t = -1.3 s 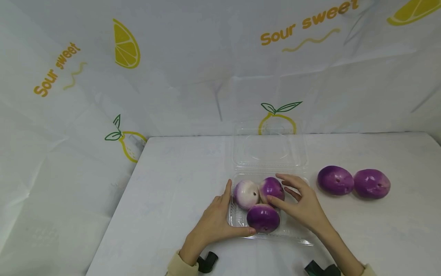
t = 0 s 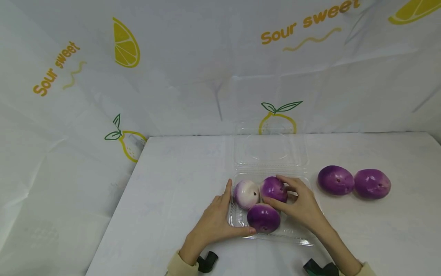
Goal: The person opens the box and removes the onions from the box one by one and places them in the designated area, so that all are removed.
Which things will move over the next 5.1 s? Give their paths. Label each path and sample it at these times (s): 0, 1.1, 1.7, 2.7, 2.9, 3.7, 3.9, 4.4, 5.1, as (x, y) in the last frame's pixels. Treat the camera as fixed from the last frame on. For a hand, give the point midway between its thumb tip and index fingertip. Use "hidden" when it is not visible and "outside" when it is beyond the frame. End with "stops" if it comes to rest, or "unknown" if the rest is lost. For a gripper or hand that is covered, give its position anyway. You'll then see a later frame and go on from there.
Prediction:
purple onion: (274, 190) (284, 184) (298, 180) (336, 172) (346, 171) (404, 175) (413, 177) (416, 182) (413, 187)
right hand: (277, 189) (286, 187) (300, 183) (338, 176) (349, 174) (409, 167) (422, 172) (428, 173) (418, 178)

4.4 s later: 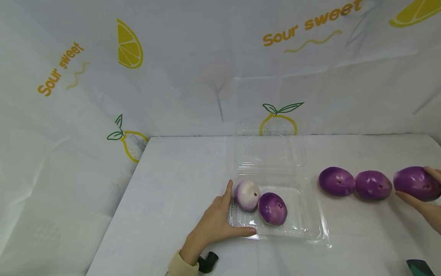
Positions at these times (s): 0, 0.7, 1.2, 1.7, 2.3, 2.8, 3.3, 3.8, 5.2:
right hand: (429, 175) (419, 180) (419, 182) (419, 182) (418, 183) (425, 182) (423, 175) (382, 179) (283, 202)

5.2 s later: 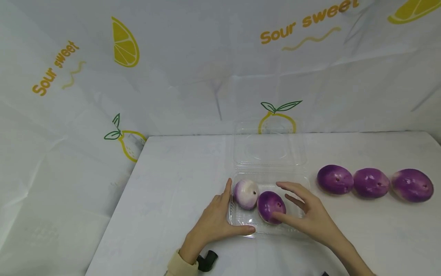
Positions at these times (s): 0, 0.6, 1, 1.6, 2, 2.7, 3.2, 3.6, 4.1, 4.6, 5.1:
purple onion: (271, 207) (271, 207) (271, 207) (271, 207) (272, 207) (274, 206) (279, 203) (293, 198) (312, 193) (332, 195) (356, 202)
right hand: (282, 201) (275, 204) (274, 207) (272, 210) (273, 209) (274, 208) (280, 205) (295, 201) (315, 197) (336, 200) (360, 205)

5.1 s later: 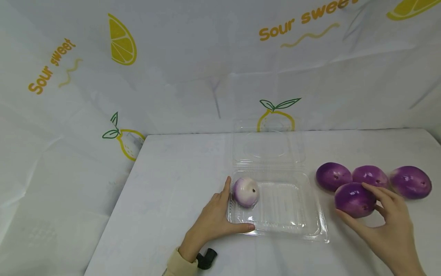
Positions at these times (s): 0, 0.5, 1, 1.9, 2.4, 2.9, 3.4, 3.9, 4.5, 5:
right hand: (359, 202) (361, 205) (360, 204) (361, 202) (360, 197) (332, 191) (300, 183) (267, 185) (250, 190) (249, 192)

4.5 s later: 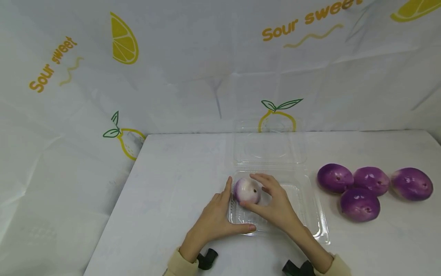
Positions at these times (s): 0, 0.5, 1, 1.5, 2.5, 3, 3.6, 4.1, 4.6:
white and purple onion: (247, 192) (247, 192) (250, 194) (251, 193) (264, 190) (287, 187) (327, 188) (380, 197) (411, 206)
right hand: (251, 191) (250, 193) (251, 194) (251, 194) (265, 192) (289, 189) (331, 194) (384, 199) (418, 195)

